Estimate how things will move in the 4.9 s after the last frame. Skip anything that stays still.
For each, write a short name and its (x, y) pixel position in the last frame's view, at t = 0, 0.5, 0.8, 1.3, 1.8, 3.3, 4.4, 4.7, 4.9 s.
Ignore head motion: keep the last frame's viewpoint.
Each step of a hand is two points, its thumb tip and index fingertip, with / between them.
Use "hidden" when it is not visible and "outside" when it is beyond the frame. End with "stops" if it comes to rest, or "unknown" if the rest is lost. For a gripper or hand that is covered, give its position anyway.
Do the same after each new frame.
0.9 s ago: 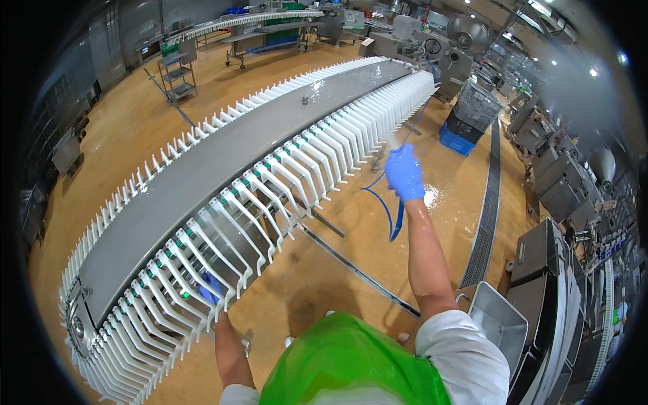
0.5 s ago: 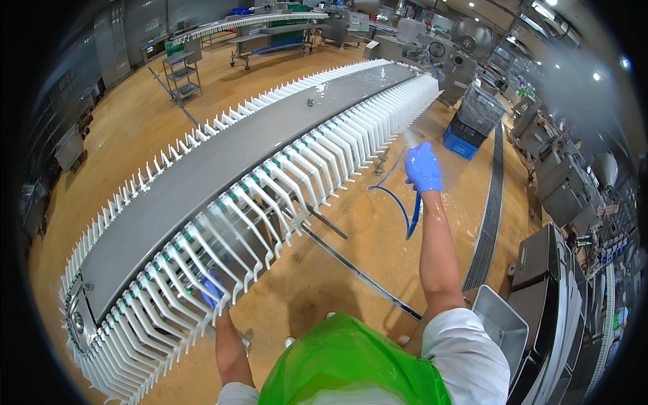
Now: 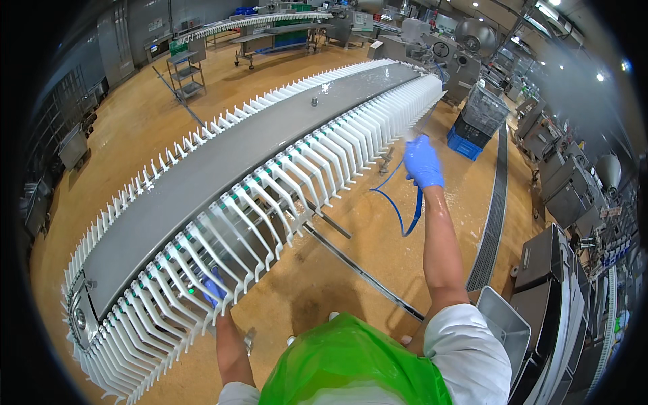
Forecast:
blue water hose: (415, 219) (417, 184) (412, 195) (401, 214) (340, 258) (433, 230) (446, 185) (443, 167) (439, 161)
left hand: (208, 272)/(209, 274) (241, 250)/(239, 254) (262, 266)/(256, 269) outside/(225, 402) (310, 252)/(326, 233) (315, 234)/(320, 233) (247, 243)/(250, 244) (252, 239)/(255, 240) (255, 233)/(257, 233)
right hand: (406, 146)/(410, 151) (381, 130)/(384, 126) (297, 187)/(293, 182) (328, 393)/(308, 390) (257, 213)/(257, 195) (350, 238)/(349, 232) (439, 117)/(442, 116) (435, 109)/(439, 106) (427, 105)/(430, 103)

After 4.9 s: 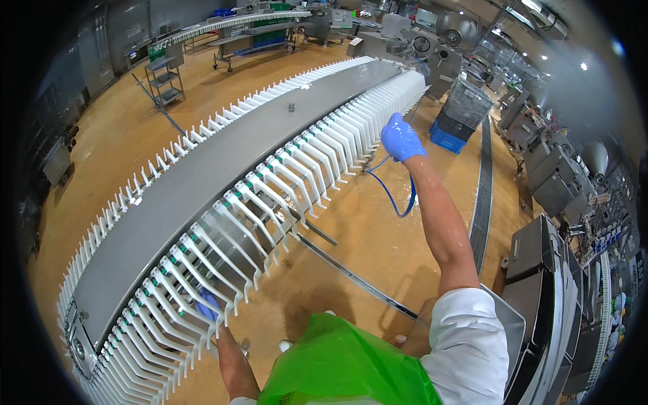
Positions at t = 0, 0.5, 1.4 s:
blue water hose: (410, 206) (426, 182) (430, 158)
left hand: (202, 290)/(206, 290) (217, 270)/(220, 269) (252, 234)/(252, 232)
right hand: (393, 129)/(397, 123) (412, 129)/(415, 129) (420, 109)/(423, 109)

